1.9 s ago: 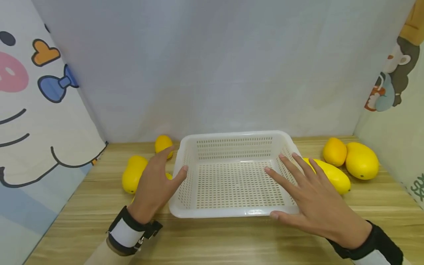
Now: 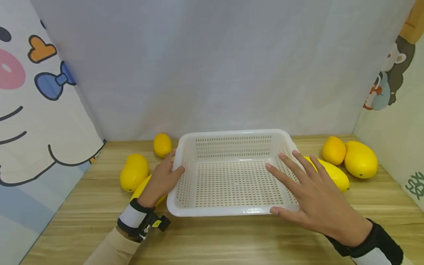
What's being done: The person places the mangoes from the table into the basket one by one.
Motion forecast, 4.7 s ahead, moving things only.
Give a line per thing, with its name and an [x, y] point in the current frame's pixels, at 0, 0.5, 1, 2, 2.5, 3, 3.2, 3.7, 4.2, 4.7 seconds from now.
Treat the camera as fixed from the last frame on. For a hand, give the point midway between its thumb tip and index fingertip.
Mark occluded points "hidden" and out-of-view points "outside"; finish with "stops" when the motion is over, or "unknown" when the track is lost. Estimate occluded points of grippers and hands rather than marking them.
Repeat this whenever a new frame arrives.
long yellow mango: [329, 174] [329, 174] [329, 174] [329, 174] [329, 174] [329, 174] [329, 174] [329, 174] [329, 174] [321, 172]
right hand: [264, 184] [265, 182] [274, 174] [308, 148] [313, 142] [312, 145] [309, 148] [302, 155] [298, 161] [297, 162]

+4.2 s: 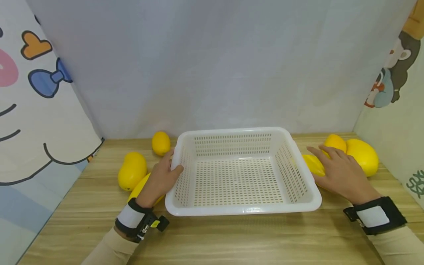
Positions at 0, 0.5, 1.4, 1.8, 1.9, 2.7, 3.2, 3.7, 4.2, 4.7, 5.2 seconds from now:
long yellow mango: [322, 172] [322, 171] [321, 171] [321, 171] [321, 171] [321, 171] [321, 166] [321, 161] [322, 158] [324, 154] [323, 152]
right hand: [298, 159] [297, 161] [296, 164] [296, 164] [296, 164] [297, 165] [300, 160] [304, 155] [307, 153] [310, 151] [310, 148]

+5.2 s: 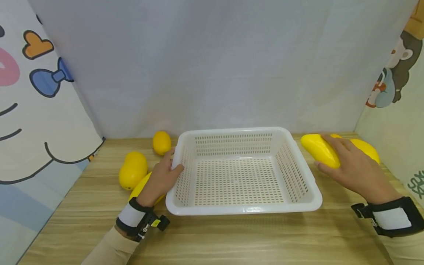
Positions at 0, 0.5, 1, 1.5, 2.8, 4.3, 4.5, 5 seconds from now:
long yellow mango: [324, 152] [321, 152] [316, 153] [312, 155] [295, 160] [271, 160] stops
right hand: [310, 148] [308, 149] [303, 151] [299, 153] [284, 161] [261, 158] stops

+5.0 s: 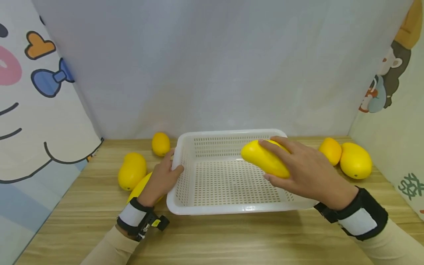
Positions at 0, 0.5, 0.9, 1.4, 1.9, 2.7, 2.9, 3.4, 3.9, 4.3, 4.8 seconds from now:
long yellow mango: [268, 159] [261, 153] [247, 150] [234, 149] [221, 150] [213, 152] [210, 152] [207, 155] [207, 157] stops
right hand: [259, 157] [251, 153] [237, 151] [226, 150] [213, 150] [205, 153] [203, 154] [200, 156] [200, 159] stops

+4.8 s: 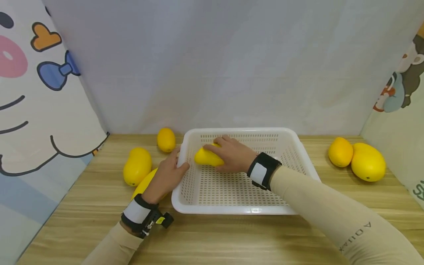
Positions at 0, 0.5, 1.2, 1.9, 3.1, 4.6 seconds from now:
right hand: [208, 157] [208, 158] [208, 159] [209, 160] [209, 139] [244, 131]

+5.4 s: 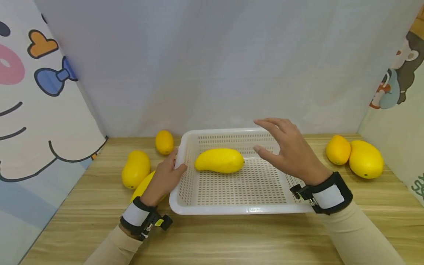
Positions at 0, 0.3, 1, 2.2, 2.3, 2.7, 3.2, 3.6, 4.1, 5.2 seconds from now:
right hand: [250, 135] [252, 136] [252, 138] [289, 121] [292, 120] [303, 117] [329, 111] [350, 105] [361, 107] [363, 122]

